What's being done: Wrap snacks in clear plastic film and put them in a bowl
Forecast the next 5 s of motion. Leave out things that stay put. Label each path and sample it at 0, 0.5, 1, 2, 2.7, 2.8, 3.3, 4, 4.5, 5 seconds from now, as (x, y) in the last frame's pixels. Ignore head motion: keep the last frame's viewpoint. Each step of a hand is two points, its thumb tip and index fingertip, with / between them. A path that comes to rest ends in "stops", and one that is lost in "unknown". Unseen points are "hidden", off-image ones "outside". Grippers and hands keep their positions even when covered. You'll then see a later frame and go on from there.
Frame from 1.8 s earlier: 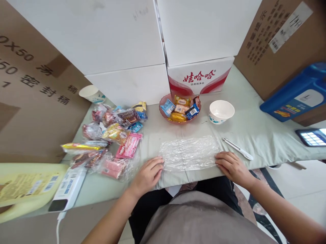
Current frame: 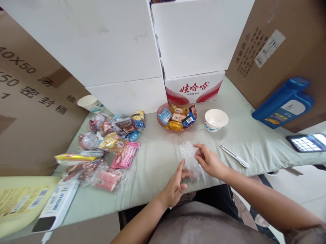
clear plastic film sheet: (190, 160) (187, 157) (190, 156) (195, 164) (193, 160) (193, 160) (213, 121) hidden hidden hidden
clear plastic film sheet: (112, 143) (112, 143) (112, 143) (112, 143) (112, 143) (112, 143) (112, 143) (112, 143) (168, 147) (191, 159)
yellow snack packet: (112, 143) (112, 143) (112, 143) (112, 143) (112, 143) (112, 143) (112, 143) (112, 143) (169, 150) (189, 156)
white utility knife: (235, 157) (235, 157) (235, 157) (235, 157) (235, 157) (235, 157) (235, 157) (235, 157) (225, 153) (206, 166)
left hand: (186, 187)/(184, 161) (186, 161)/(189, 160) (187, 158)/(192, 153) (192, 165)/(196, 153) (189, 161)/(187, 153) (188, 160)/(186, 153) (182, 166)/(185, 164) (130, 155)/(124, 150) (168, 158)/(167, 149) (183, 170)/(183, 161)
right hand: (197, 157)/(193, 147) (188, 149)/(185, 142) (192, 181)/(189, 164) (197, 177)/(191, 176) (199, 150)/(196, 147) (197, 154)/(193, 150) (212, 126)/(208, 125) (222, 127)/(224, 126) (224, 154)/(221, 150) (204, 165)/(199, 161)

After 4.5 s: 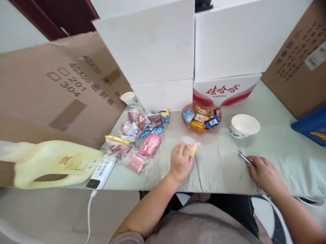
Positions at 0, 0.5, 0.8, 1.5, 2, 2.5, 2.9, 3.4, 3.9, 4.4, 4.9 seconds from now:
clear plastic film sheet: (190, 144) (211, 160) (212, 158) (209, 161) (208, 159) (207, 168) (198, 164) (197, 165) (205, 167) (207, 165) (205, 161)
yellow snack packet: (191, 148) (209, 158) (210, 157) (208, 162) (207, 162) (204, 168) (195, 114) (201, 116) stops
white utility knife: (251, 162) (227, 171) (256, 165) (262, 168) stops
left hand: (189, 155)/(190, 146) (202, 170)/(204, 161) (204, 159)/(205, 151) (185, 171)/(189, 168) (191, 188)/(193, 191) (202, 173)/(208, 160) (204, 123)/(197, 109) (183, 151)/(181, 143) (176, 189)/(183, 183) (185, 167)/(184, 166) (182, 163)/(182, 164)
right hand: (249, 164)/(246, 158) (226, 170)/(219, 164) (248, 164)/(246, 158) (233, 171)/(229, 166) (230, 193)/(228, 193) (217, 161)/(211, 154) (217, 162)/(212, 155) (218, 161)/(214, 153) (241, 203)/(232, 184) (234, 164)/(230, 161) (231, 155)/(228, 154)

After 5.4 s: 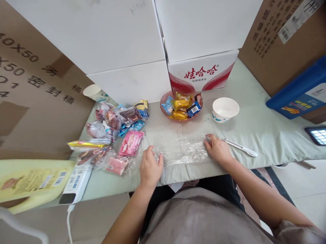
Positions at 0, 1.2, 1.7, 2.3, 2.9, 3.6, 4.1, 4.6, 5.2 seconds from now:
clear plastic film sheet: (182, 150) (190, 156) (192, 154) (192, 155) (206, 172) (191, 151) (195, 153) (195, 155) (195, 156)
left hand: (160, 156)/(157, 149) (168, 176)/(170, 167) (166, 154)/(167, 153) (191, 168)/(188, 149) (199, 173)/(199, 164) (193, 175)/(195, 160) (190, 149)/(192, 149) (189, 151)/(195, 145) (190, 153)/(196, 145)
right hand: (206, 141)/(207, 136) (214, 179)/(208, 163) (220, 151)/(217, 150) (197, 170)/(196, 150) (230, 189)/(219, 187) (191, 143)/(188, 136) (196, 146)/(195, 137) (199, 164)/(200, 161) (200, 181)/(194, 165)

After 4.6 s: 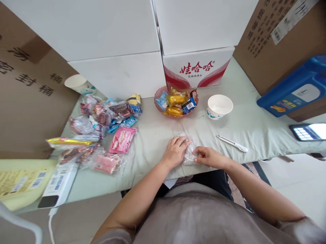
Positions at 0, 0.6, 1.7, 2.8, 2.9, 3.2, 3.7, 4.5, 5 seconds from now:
clear plastic film sheet: (190, 152) (190, 152) (187, 146) hidden hidden hidden hidden hidden hidden
clear plastic film sheet: (123, 140) (123, 140) (123, 140) (123, 140) (123, 140) (119, 138) (168, 135) (182, 147) (178, 147)
bright pink snack packet: (123, 140) (123, 140) (123, 140) (123, 140) (123, 140) (119, 138) (167, 136) (179, 147) (178, 147)
white utility knife: (232, 144) (232, 144) (232, 144) (232, 144) (232, 144) (232, 144) (225, 141) (228, 140) (234, 143)
left hand: (184, 147)/(190, 142) (185, 149)/(191, 142) (185, 148)/(187, 141) (184, 148)/(187, 146) (184, 148)/(187, 146) (136, 139)/(137, 133) (165, 141)/(166, 134) (162, 142)/(161, 137) (169, 149)/(170, 138)
right hand: (194, 160)/(195, 157) (194, 177)/(188, 162) (188, 139)/(189, 140) (205, 108)/(208, 108) (207, 110)/(210, 111) (230, 121)/(228, 119) (227, 144)/(224, 140) (231, 141)/(228, 140) (191, 152)/(185, 149)

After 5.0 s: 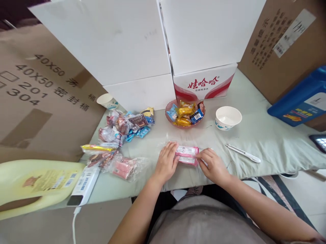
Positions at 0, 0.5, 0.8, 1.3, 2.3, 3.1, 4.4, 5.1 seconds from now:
clear plastic film sheet: (186, 155) (184, 164) (190, 165) (189, 165) (187, 164) (188, 164) (192, 156) (187, 157)
bright pink snack packet: (186, 155) (185, 156) (190, 156) (184, 157) (187, 121) stops
left hand: (178, 157)/(179, 146) (171, 175)/(167, 180) (187, 158)/(189, 148) (184, 165)/(183, 150) (172, 150)/(169, 140) (163, 177)/(163, 182) (184, 166)/(186, 156) (171, 180)/(170, 165)
right hand: (199, 161)/(193, 158) (200, 172)/(195, 172) (192, 145)/(187, 143) (190, 146)/(186, 147) (199, 149)/(199, 138) (217, 172)/(215, 174) (211, 148)/(210, 143) (209, 177)/(204, 157)

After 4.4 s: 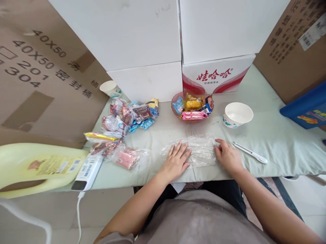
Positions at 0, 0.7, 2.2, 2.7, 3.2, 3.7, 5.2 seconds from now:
clear plastic film sheet: (196, 151) (191, 153) (196, 156) (206, 161) (194, 147) (197, 146) (203, 160)
left hand: (188, 161)/(191, 151) (174, 173)/(174, 159) (185, 165)/(184, 156) (200, 170)/(209, 166) (196, 165)/(201, 153) (194, 150)/(197, 147) (199, 152)/(202, 140)
right hand: (217, 145)/(216, 140) (213, 174)/(209, 154) (217, 178)/(218, 156) (226, 193)/(217, 194) (196, 134)/(193, 133) (196, 132)/(195, 133) (205, 179)/(200, 169)

